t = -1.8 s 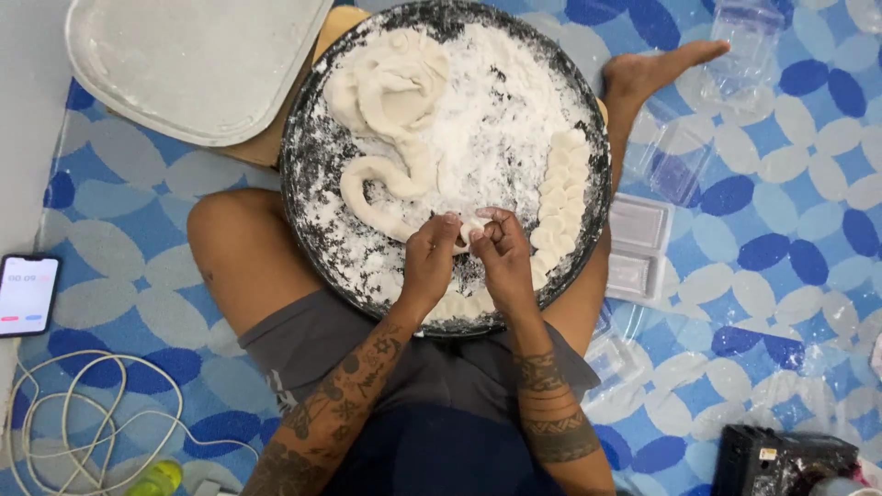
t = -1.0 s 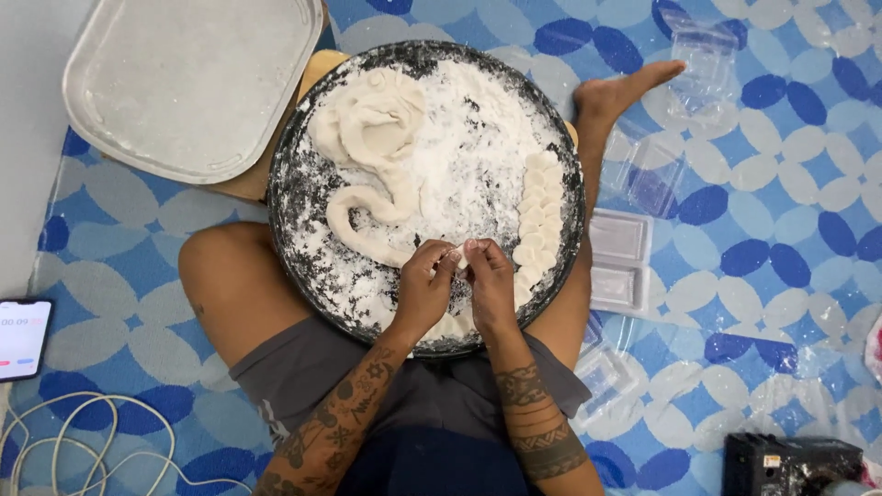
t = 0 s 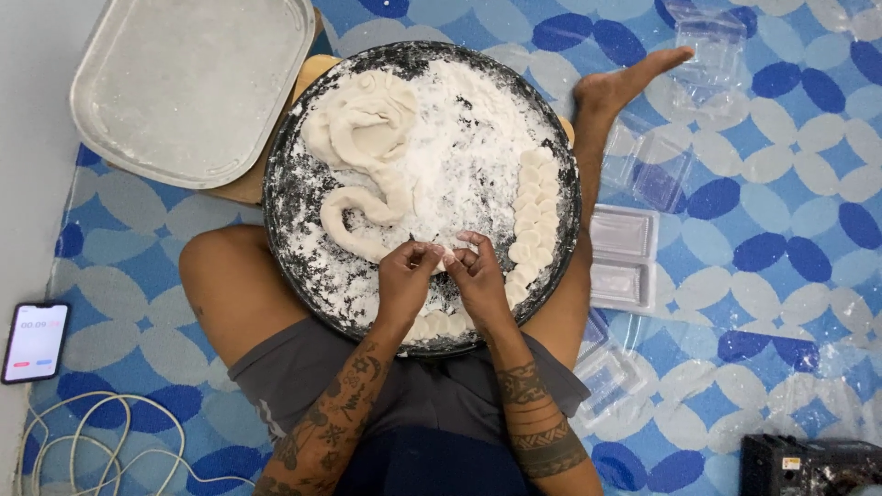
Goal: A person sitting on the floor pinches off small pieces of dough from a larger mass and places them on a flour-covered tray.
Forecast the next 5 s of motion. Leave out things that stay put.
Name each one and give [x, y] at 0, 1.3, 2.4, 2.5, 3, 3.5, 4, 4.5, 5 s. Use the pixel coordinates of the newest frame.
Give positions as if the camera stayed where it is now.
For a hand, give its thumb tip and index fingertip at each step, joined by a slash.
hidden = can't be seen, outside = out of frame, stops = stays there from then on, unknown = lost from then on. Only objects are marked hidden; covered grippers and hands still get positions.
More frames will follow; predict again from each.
small dough piece: [446, 255] [515, 261] hidden hidden hidden hidden hidden hidden hidden
left hand: [441, 249]/[442, 251] [447, 274]/[448, 260] [435, 267]/[443, 259] [434, 268]/[443, 260] [435, 268]/[438, 259] [441, 272]/[441, 263] [430, 253]/[425, 240] [452, 271]/[457, 259] [464, 264]/[463, 262]
right hand: [447, 258]/[459, 234] [525, 259]/[517, 254] [454, 272]/[449, 272] [456, 275]/[449, 273] [451, 273]/[447, 267] [451, 269]/[438, 263] [477, 265]/[457, 259] [462, 270]/[466, 264] [465, 264]/[464, 257]

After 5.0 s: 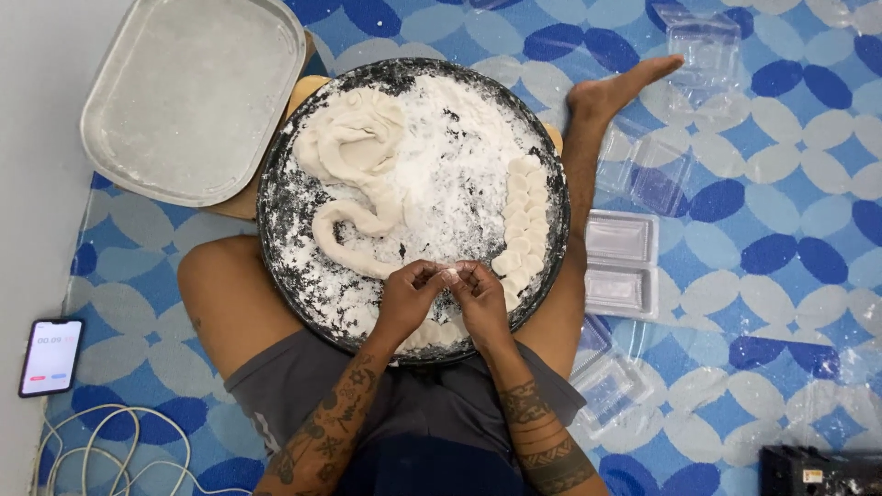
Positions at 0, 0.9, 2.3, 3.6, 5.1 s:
small dough piece: [451, 273] [425, 264] [434, 268] stops
left hand: [448, 273]/[449, 270] [422, 263]/[427, 259] [428, 266]/[431, 269] [428, 269]/[426, 252] [435, 271]/[435, 252]
right hand: [449, 272]/[448, 266] [424, 264]/[427, 263] [436, 278]/[445, 258] [450, 259]/[443, 253] [438, 272]/[447, 259]

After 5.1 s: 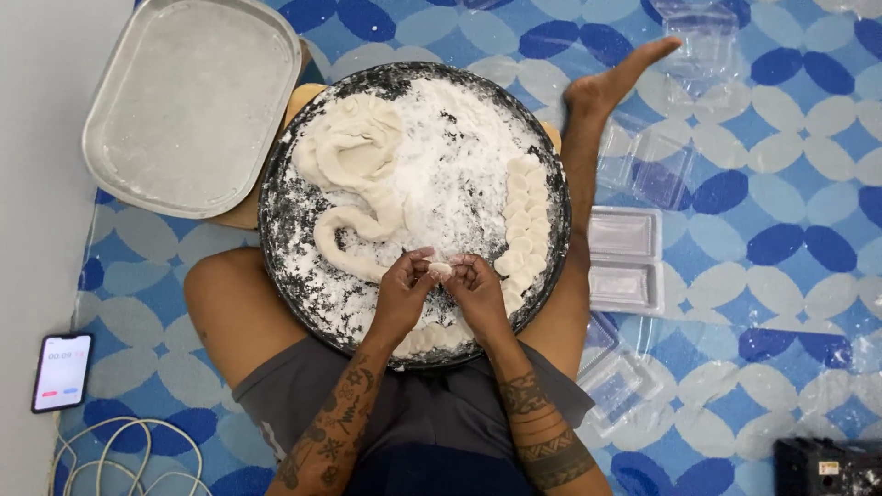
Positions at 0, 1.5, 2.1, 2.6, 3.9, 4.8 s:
small dough piece: [440, 267] [432, 264] [438, 260] [438, 264] [442, 269] [501, 280]
left hand: [438, 273]/[438, 253] [420, 256]/[427, 261] [424, 262]/[429, 263] [430, 267]/[427, 264] stops
right hand: [441, 274]/[450, 260] [433, 266]/[437, 260] [444, 260]/[446, 261] [442, 266]/[441, 262] [453, 272]/[454, 268] [505, 286]/[505, 272]

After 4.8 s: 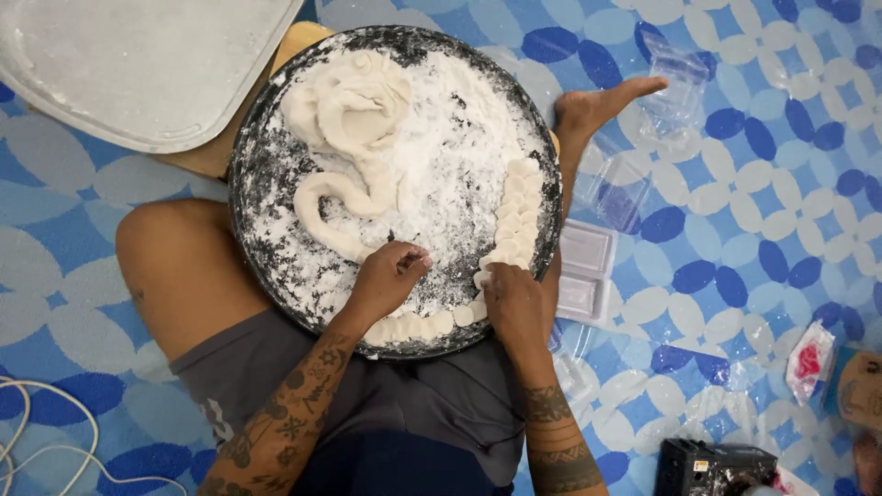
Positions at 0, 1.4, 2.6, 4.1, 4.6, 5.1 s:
small dough piece: hidden [413, 267] [456, 272] [422, 259] [420, 252] [424, 251]
left hand: [426, 260]/[425, 253] [398, 270]/[407, 259] [396, 238]/[391, 231] [422, 257]/[414, 258] [421, 247]/[419, 252] [422, 249]/[419, 255]
right hand: [487, 284]/[489, 270] [407, 275]/[411, 262] [447, 271]/[450, 256] [425, 261]/[428, 246] [431, 261]/[425, 250] [427, 262]/[434, 248]

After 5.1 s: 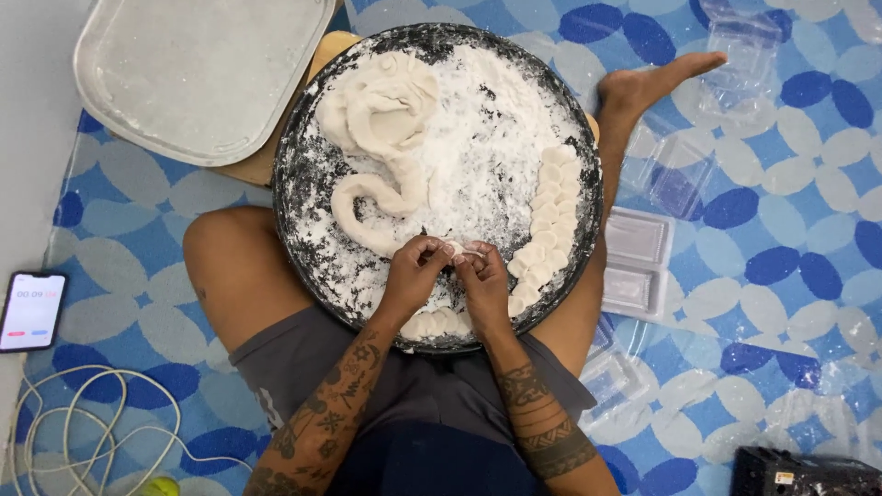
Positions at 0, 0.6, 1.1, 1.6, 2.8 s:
left hand: [451, 246]/[449, 252] [449, 248]/[451, 251] [449, 243]/[442, 229] [431, 258]/[433, 243] [434, 252]/[439, 241]
right hand: [457, 258]/[465, 245] [461, 257]/[465, 244] [466, 255]/[468, 246] [471, 246]/[473, 236] [461, 267]/[460, 260]

